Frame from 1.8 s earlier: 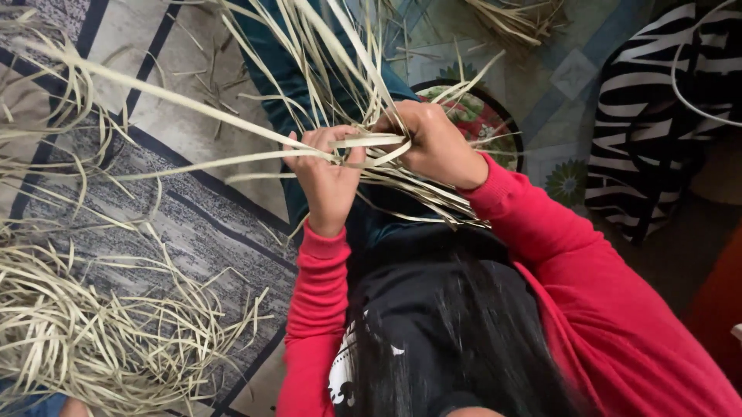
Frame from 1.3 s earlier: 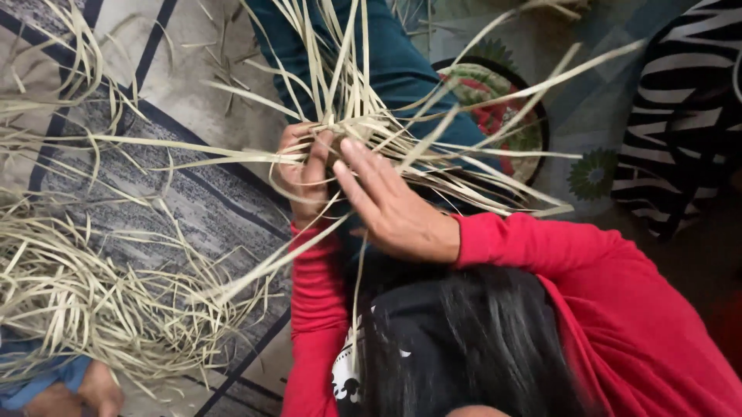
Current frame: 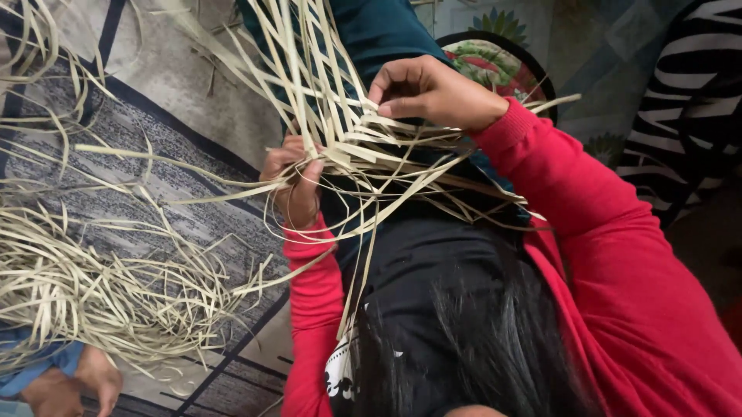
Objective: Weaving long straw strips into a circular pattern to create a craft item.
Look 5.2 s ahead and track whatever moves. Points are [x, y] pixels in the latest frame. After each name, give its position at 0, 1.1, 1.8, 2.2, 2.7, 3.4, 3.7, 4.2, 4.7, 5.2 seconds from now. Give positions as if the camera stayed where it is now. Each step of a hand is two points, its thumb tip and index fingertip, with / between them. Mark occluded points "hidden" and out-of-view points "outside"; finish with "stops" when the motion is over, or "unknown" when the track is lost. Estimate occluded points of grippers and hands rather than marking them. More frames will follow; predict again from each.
woven straw piece with long loose strips: [345, 137] [349, 121] [358, 129] [363, 132] [361, 133] [350, 136] [363, 133] [354, 136] [383, 114] [382, 117]
left hand: [322, 164]/[304, 160] [324, 128]/[315, 113] [339, 127]/[327, 110] [344, 126]/[337, 116] [344, 127]/[339, 121] [349, 132]/[338, 111] [356, 123]/[352, 113] [369, 139]/[339, 109] [370, 121]/[350, 112] [371, 119]/[356, 114]
right hand: [382, 111]/[373, 108] [398, 91]/[388, 84] [328, 144]/[306, 106] [329, 122]/[313, 114] [343, 114]/[341, 105] [350, 133]/[346, 124] [364, 114]/[349, 103] [357, 132]/[348, 121] [343, 58]/[330, 49] [393, 92]/[402, 91]

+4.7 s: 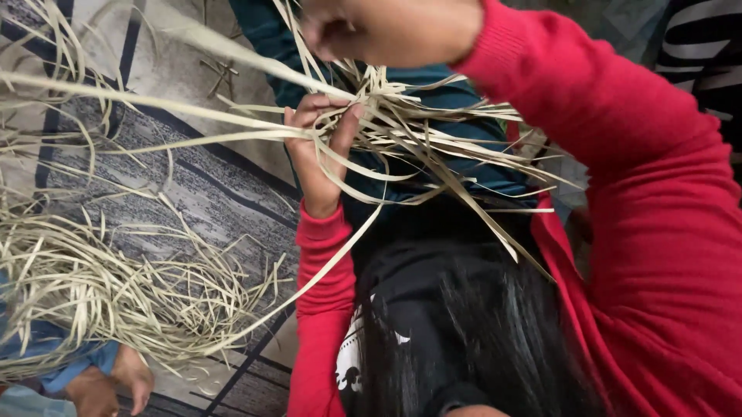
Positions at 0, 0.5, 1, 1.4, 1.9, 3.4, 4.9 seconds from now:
left hand: [361, 113]/[340, 105] [361, 111]/[345, 107] [358, 113]/[345, 106] [356, 113]/[347, 102] [353, 122]/[352, 115] [347, 113]/[321, 101] [352, 109]/[346, 111]
right hand: [327, 54]/[314, 47] [379, 82]/[386, 80] [367, 98]/[343, 87] [359, 135]/[358, 123] [377, 105]/[373, 88] [363, 82]/[355, 71] [361, 104]/[366, 97]

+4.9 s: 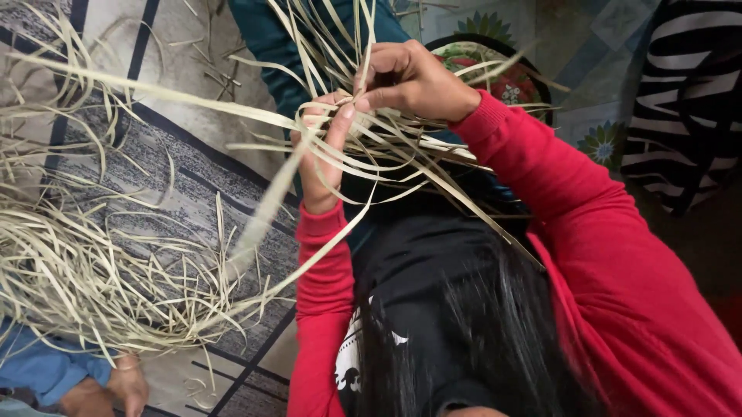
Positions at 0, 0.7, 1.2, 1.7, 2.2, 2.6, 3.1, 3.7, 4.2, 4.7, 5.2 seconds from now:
woven straw piece with long loose strips: [363, 114] [365, 115] [368, 110] [364, 118] [366, 122] [370, 121] [366, 125] [357, 124] [351, 125] [356, 119] [352, 117]
left hand: [349, 111]/[343, 113] [346, 108]/[349, 104] [348, 119]/[326, 118] [350, 112]/[346, 110] [355, 108]/[349, 113] [365, 111]/[352, 116] [359, 116]/[351, 121] [348, 111]/[343, 102] [259, 79]/[246, 49] [351, 132]/[345, 122] [355, 126]/[347, 126]
right hand: [358, 107]/[362, 100] [359, 110]/[362, 104] [368, 94]/[376, 72] [363, 94]/[372, 101] [360, 125]/[366, 125] [374, 116]/[376, 110] [370, 125]/[368, 118] [363, 138]/[361, 125] [364, 115]/[371, 107] [361, 109]/[355, 105] [359, 131]/[348, 114]

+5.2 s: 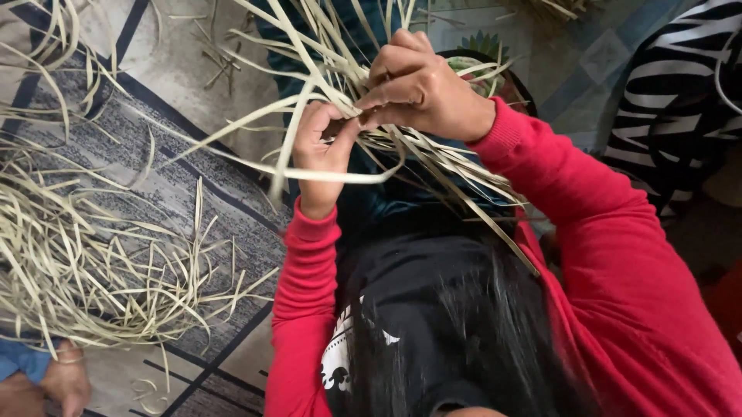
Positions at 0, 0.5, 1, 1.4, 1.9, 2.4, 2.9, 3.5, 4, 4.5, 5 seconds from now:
left hand: [363, 121]/[356, 120] [363, 122]/[355, 116] [347, 119]/[346, 106] [348, 122]/[343, 113] [352, 120]/[344, 102] [361, 125]/[357, 115] [353, 128]/[356, 116] [369, 128]/[361, 115] [365, 121]/[365, 118] [340, 113]/[348, 104] [354, 117]/[349, 103]
right hand: [367, 127]/[359, 108] [379, 109]/[377, 105] [369, 112]/[362, 85] [362, 114]/[354, 108] [361, 111]/[356, 109] [359, 112]/[355, 108] [360, 123]/[357, 121] [352, 109]/[344, 106] [347, 87]/[360, 82] [374, 135]/[376, 127] [390, 126]/[369, 117]

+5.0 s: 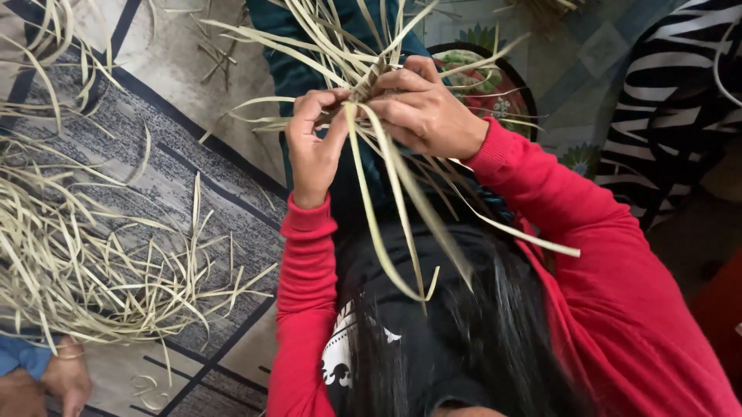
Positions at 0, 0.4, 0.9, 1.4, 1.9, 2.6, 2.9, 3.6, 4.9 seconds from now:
left hand: [351, 112]/[345, 97] [349, 107]/[337, 97] [344, 117]/[346, 103] [355, 119]/[342, 89] [349, 90]/[345, 96] [353, 112]/[314, 105] [347, 123]/[328, 97] [346, 121]/[348, 95] [337, 116]/[336, 115]
right hand: [386, 121]/[365, 111] [363, 128]/[360, 97] [354, 122]/[356, 108] [365, 124]/[364, 119] [504, 156]/[474, 140] [364, 116]/[360, 108] [361, 105]/[367, 105] [363, 110]/[361, 104] [347, 138]/[330, 135]

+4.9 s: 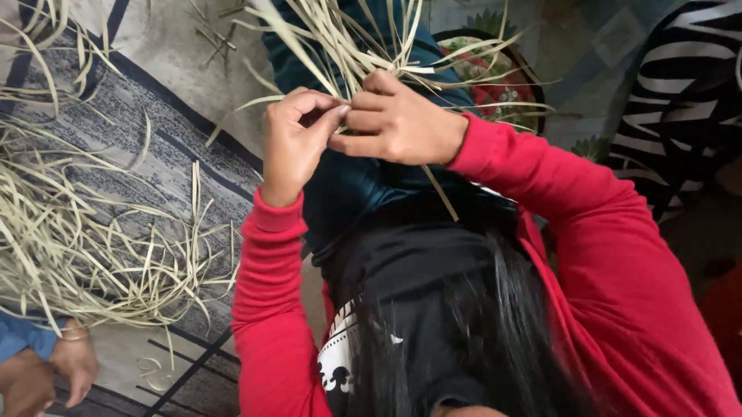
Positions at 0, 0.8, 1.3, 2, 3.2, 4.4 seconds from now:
woven straw piece with long loose strips: [362, 90] [376, 95] [377, 91] [376, 89] [341, 116] [365, 91]
left hand: [342, 111]/[341, 110] [346, 115]/[346, 115] [350, 111]/[349, 111] [353, 111]/[352, 113] [303, 144]/[296, 161] [257, 67]/[316, 18]
right hand: [351, 136]/[334, 133] [394, 127]/[382, 124] [367, 129]/[350, 122] [371, 126]/[362, 117] [372, 186]/[396, 94] [420, 89]/[407, 34]

